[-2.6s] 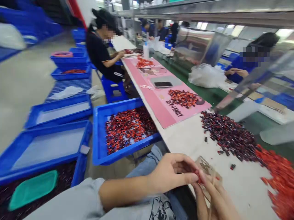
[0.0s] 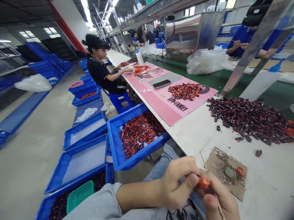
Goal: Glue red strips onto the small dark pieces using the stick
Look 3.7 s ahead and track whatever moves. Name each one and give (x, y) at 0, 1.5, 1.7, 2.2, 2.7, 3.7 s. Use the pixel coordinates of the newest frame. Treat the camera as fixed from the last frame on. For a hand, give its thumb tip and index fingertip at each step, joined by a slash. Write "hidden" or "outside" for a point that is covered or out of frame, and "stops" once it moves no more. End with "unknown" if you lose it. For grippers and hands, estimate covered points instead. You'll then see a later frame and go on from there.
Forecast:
wooden glue stick with purple end: (212, 185) (219, 197) (221, 205) (252, 214) (267, 215) (255, 213)
small dark piece with red strip: (204, 183) (200, 211) (201, 203) (209, 216) outside (223, 213)
left hand: (201, 182)/(195, 187) (202, 219)/(196, 216) (206, 213)/(196, 208) (211, 215)/(195, 216) outside outside/(215, 205)
right hand: (207, 203)/(194, 192) (199, 212)/(190, 208) (204, 219)/(192, 206) (204, 218)/(203, 195) outside/(219, 217) outside/(221, 205)

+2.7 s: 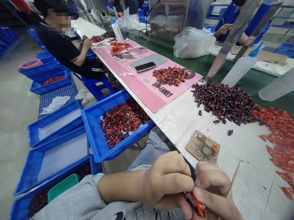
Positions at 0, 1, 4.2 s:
wooden glue stick with purple end: (232, 183) (223, 183) (243, 202)
small dark piece with red strip: (196, 205) (196, 186) (189, 185)
left hand: outside/(188, 196) (192, 198)/(189, 181) (192, 187)/(185, 187)
right hand: (197, 205)/(192, 191) (195, 193)/(195, 180) (194, 199)/(197, 184)

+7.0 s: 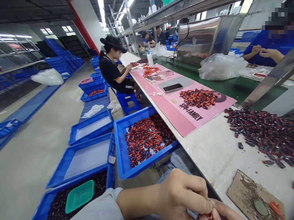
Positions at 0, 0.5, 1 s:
wooden glue stick with purple end: hidden (223, 195) (229, 188)
small dark piece with red strip: (209, 216) (190, 179) (200, 169)
left hand: outside/(200, 216) (194, 180)/(192, 179) (198, 167)/(202, 172)

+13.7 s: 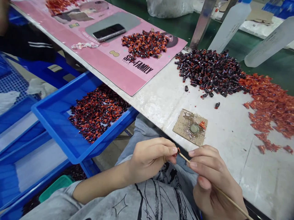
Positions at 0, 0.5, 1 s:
wooden glue stick with purple end: (218, 189) (195, 168) (199, 167)
left hand: (170, 152)/(180, 156) (179, 158)/(178, 156) (176, 163)/(180, 166)
right hand: (202, 177)/(188, 166) (176, 158)/(179, 152) (179, 153)/(177, 157)

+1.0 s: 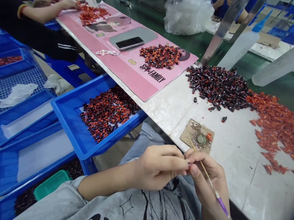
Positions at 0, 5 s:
wooden glue stick with purple end: (209, 178) (214, 124)
left hand: (186, 172)/(190, 175) (189, 132)/(190, 127)
right hand: (189, 162)/(186, 166) (208, 143)/(188, 138)

